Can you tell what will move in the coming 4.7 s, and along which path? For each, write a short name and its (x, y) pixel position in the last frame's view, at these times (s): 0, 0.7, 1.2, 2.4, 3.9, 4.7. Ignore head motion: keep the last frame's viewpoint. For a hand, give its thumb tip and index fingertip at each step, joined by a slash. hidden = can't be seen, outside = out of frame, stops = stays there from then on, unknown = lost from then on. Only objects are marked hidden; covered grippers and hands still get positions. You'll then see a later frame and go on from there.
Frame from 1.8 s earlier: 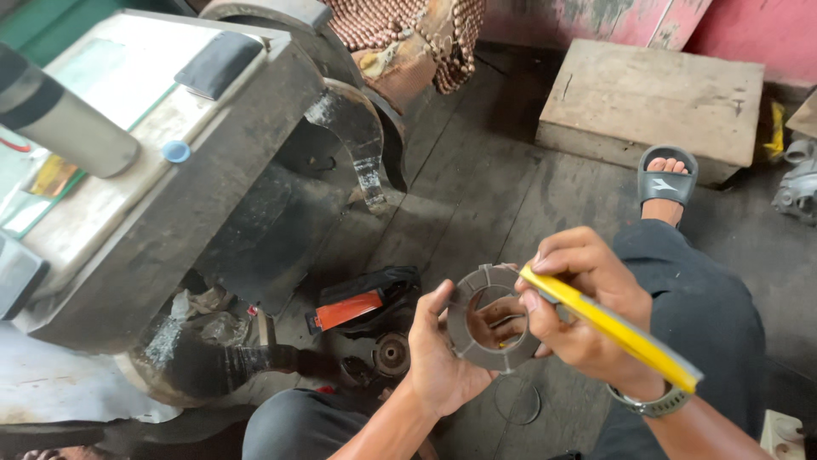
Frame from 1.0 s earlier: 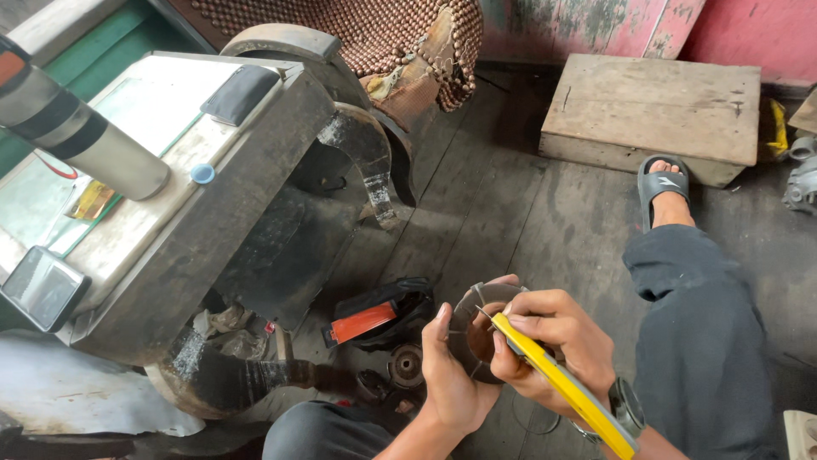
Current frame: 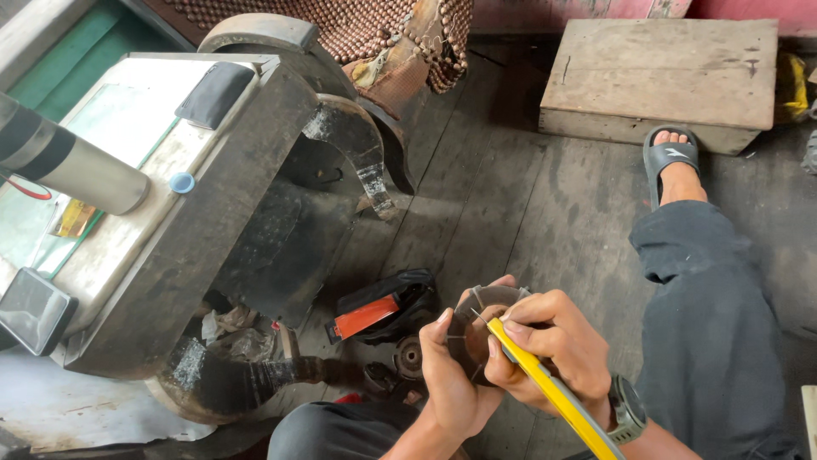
yellow utility knife: (553, 390) (548, 386) (554, 391) (572, 397) stops
right hand: (492, 335)/(508, 335) (489, 335)/(505, 330) (497, 333)/(514, 337) (506, 338)/(525, 342) stops

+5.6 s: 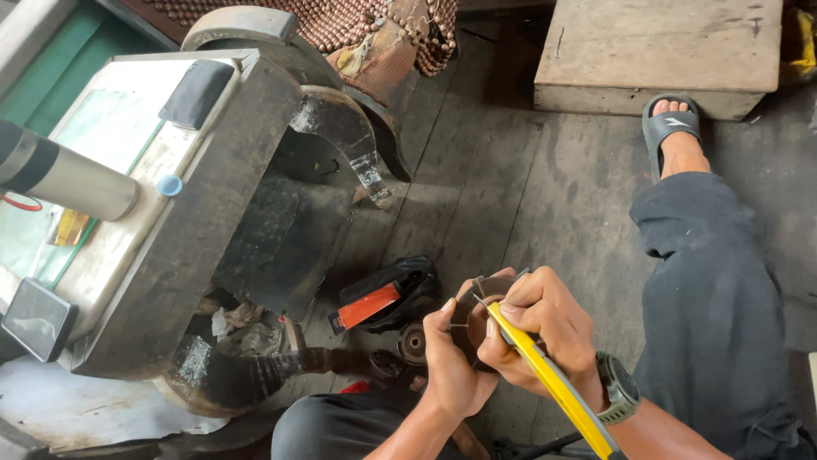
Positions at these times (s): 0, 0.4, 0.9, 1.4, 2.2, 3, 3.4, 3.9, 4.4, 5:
yellow utility knife: (549, 377) (557, 380) (552, 369) (554, 370) (563, 376) (562, 373) (571, 364) (569, 358) (575, 369) (571, 368)
right hand: (492, 317)/(518, 325) (496, 320)/(518, 325) (492, 319)/(511, 316) (490, 318)/(513, 316) (498, 321)/(524, 325) (497, 324)/(525, 323) (504, 309)/(524, 316) (503, 303)/(524, 310) (504, 318)/(531, 319) (501, 312)/(524, 319)

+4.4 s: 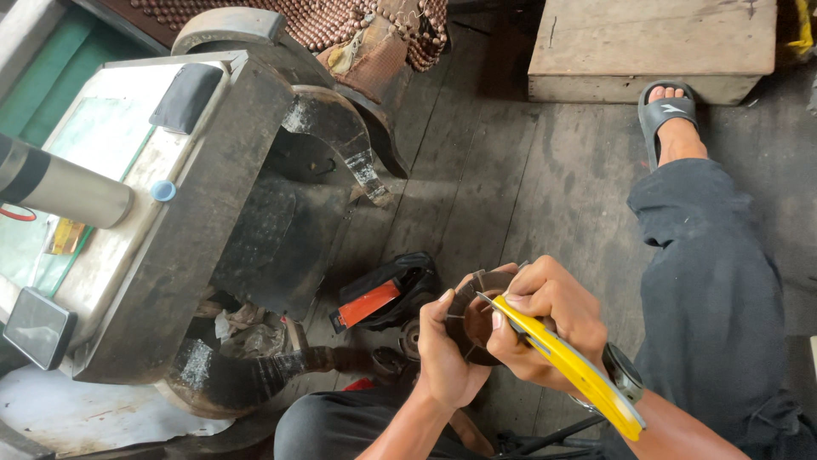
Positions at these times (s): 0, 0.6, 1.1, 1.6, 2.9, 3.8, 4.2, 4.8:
round grooved clutch assembly: (484, 318) (484, 320) (484, 319) (485, 321) (484, 321) (458, 337) (429, 345) (422, 352)
yellow utility knife: (567, 362) (563, 360) (561, 362) (556, 361) (561, 360) (532, 370) (489, 369) (475, 370)
left hand: (449, 291)/(512, 271) (452, 293)/(513, 271) (449, 293)/(513, 273) (453, 297)/(514, 274) (450, 296)/(513, 273) (421, 313)/(482, 285) (392, 326)/(446, 293) (386, 334)/(437, 299)
right hand: (495, 312)/(522, 313) (492, 306)/(515, 312) (492, 315)/(515, 312) (497, 300)/(510, 308) (498, 304)/(517, 313) (466, 322)/(483, 327) (428, 331)/(441, 335) (411, 335)/(427, 339)

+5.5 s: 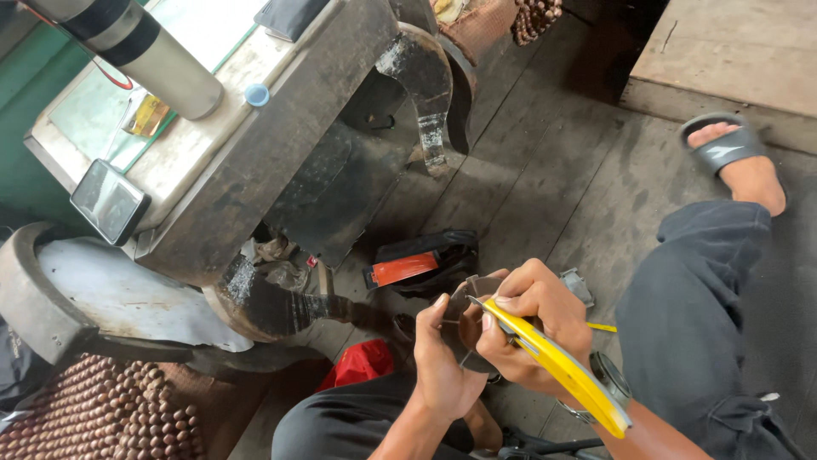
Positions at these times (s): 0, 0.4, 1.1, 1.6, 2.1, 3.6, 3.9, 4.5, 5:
round grooved clutch assembly: (477, 325) (485, 326) (487, 330) (486, 330) (486, 331) (485, 331) (486, 331) (496, 332) (504, 333)
yellow utility knife: (557, 360) (562, 360) (565, 371) (563, 366) (561, 363) (555, 366) (555, 368) (569, 371) (581, 370)
left hand: (443, 295)/(507, 275) (451, 297)/(514, 277) (455, 301)/(516, 283) (455, 301)/(517, 285) (457, 301)/(517, 284) (455, 302)/(512, 283) (455, 303)/(512, 284) (464, 302)/(524, 286) (472, 302)/(532, 287)
right hand: (488, 312)/(508, 313) (498, 307)/(515, 315) (500, 318)/(517, 321) (499, 310)/(519, 318) (497, 311)/(514, 314) (496, 311)/(513, 319) (497, 309)/(514, 319) (507, 313)/(527, 323) (519, 312)/(535, 325)

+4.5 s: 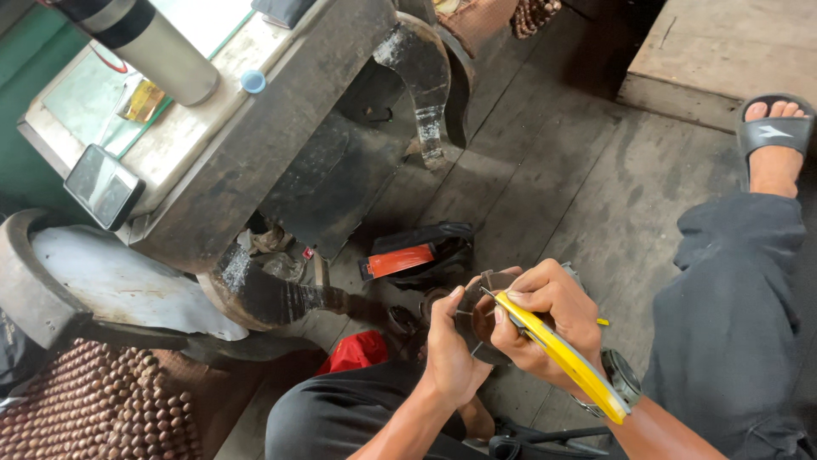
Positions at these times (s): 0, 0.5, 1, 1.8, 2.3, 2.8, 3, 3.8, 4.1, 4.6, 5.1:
yellow utility knife: (562, 354) (573, 354) (572, 357) (578, 359) (579, 364) (579, 363) (582, 366) (576, 367) (580, 371) (587, 361) (586, 362)
left hand: (459, 288)/(519, 273) (467, 288)/(527, 274) (467, 291)/(526, 275) (469, 290)/(527, 277) (469, 289)/(527, 278) (469, 289)/(527, 275) (469, 288)/(527, 274) (468, 289)/(528, 276) (470, 289)/(530, 277) (474, 294)/(530, 279) (477, 295)/(533, 281)
right hand: (502, 298)/(521, 308) (513, 297)/(529, 310) (516, 298)/(531, 311) (523, 298)/(537, 315) (523, 303)/(540, 315) (521, 304)/(537, 314) (520, 304)/(538, 315) (513, 310)/(533, 316) (517, 310)/(537, 319) (526, 301)/(543, 315) (520, 305)/(544, 313)

